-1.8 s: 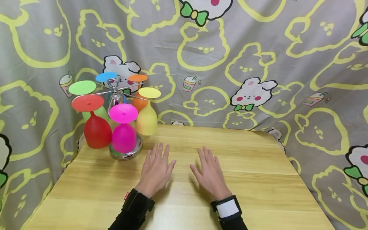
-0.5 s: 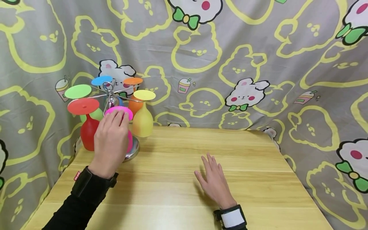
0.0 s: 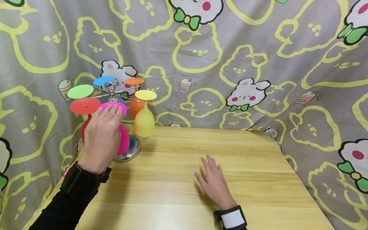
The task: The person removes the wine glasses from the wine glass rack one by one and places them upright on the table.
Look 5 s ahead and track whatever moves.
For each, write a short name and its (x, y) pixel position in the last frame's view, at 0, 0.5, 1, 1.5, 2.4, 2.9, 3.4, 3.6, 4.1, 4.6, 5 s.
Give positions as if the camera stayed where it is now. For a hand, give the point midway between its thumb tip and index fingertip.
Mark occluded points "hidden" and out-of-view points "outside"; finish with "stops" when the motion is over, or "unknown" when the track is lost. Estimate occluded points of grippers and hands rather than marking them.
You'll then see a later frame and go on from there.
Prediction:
pink plastic wine glass: (118, 131) (118, 124) (125, 121) (134, 128) (171, 142) (171, 143) (188, 155) (187, 157) (192, 156) (211, 150) (236, 143)
left hand: (124, 115) (125, 109) (132, 106) (140, 109) (153, 132) (171, 159) (185, 169) (185, 170) (185, 169) (177, 168) (173, 169)

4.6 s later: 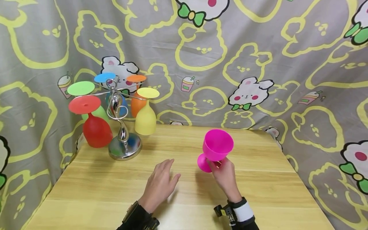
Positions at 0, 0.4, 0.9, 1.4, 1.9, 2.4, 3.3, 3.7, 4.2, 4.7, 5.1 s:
pink plastic wine glass: (216, 150) (240, 143) (259, 142) (268, 144) stops
yellow plastic wine glass: (146, 116) (146, 116) (146, 116) (146, 116) (146, 116) (146, 116) (146, 116) (146, 116) (146, 116) (146, 116) (142, 93)
left hand: (180, 168) (176, 169) (175, 172) (175, 173) (174, 173) (175, 173) (179, 169) (180, 164) (181, 134) (166, 98) (159, 96)
right hand: (213, 158) (237, 151) (255, 150) (261, 151) (263, 152) (275, 153) (220, 159) (210, 163) (210, 165) (210, 169) (212, 169)

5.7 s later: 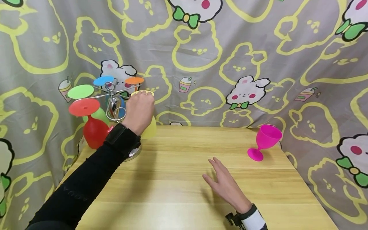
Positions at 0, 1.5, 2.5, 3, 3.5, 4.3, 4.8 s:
yellow plastic wine glass: (148, 121) (164, 120) (188, 120) (177, 132) (181, 149) (188, 156) (190, 158)
left hand: (149, 100) (165, 100) (168, 123) (170, 147) (175, 162) (183, 167) (184, 169)
right hand: (210, 168) (211, 167) (208, 164) (204, 159) (191, 162) (188, 163) (190, 165)

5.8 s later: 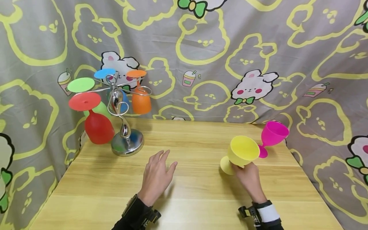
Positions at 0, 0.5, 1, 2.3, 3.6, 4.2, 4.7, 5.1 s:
yellow plastic wine glass: (240, 156) (260, 157) (277, 157) (284, 156) stops
left hand: (176, 157) (176, 158) (177, 160) (177, 160) (177, 160) (152, 137) (105, 106) (92, 101)
right hand: (238, 161) (255, 165) (271, 165) (301, 159) (208, 164) (212, 166) (214, 168) (215, 169)

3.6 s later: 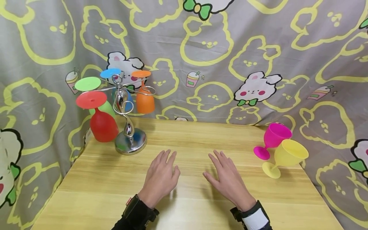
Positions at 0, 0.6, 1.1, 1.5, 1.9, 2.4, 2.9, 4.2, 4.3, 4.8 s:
red plastic wine glass: (102, 121) (102, 121) (102, 121) (106, 123) (99, 119) (108, 114) (116, 118) (161, 122) (169, 133) (186, 158)
left hand: (180, 159) (156, 135) (111, 104) (99, 99) (90, 93) (101, 88) (112, 96) (164, 141) (168, 149) (182, 168)
right hand: (210, 164) (214, 166) (216, 168) (217, 170) unknown

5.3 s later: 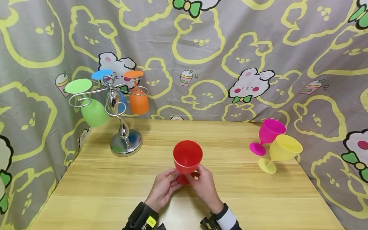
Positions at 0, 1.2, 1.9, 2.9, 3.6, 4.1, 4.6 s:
red plastic wine glass: (187, 162) (213, 150) (236, 145) (248, 135) stops
left hand: (183, 171) (170, 157) (167, 158) (168, 161) (167, 158) (165, 155) (156, 146)
right hand: (188, 169) (213, 158) (235, 154) (247, 145) (251, 147) (234, 159) (221, 166)

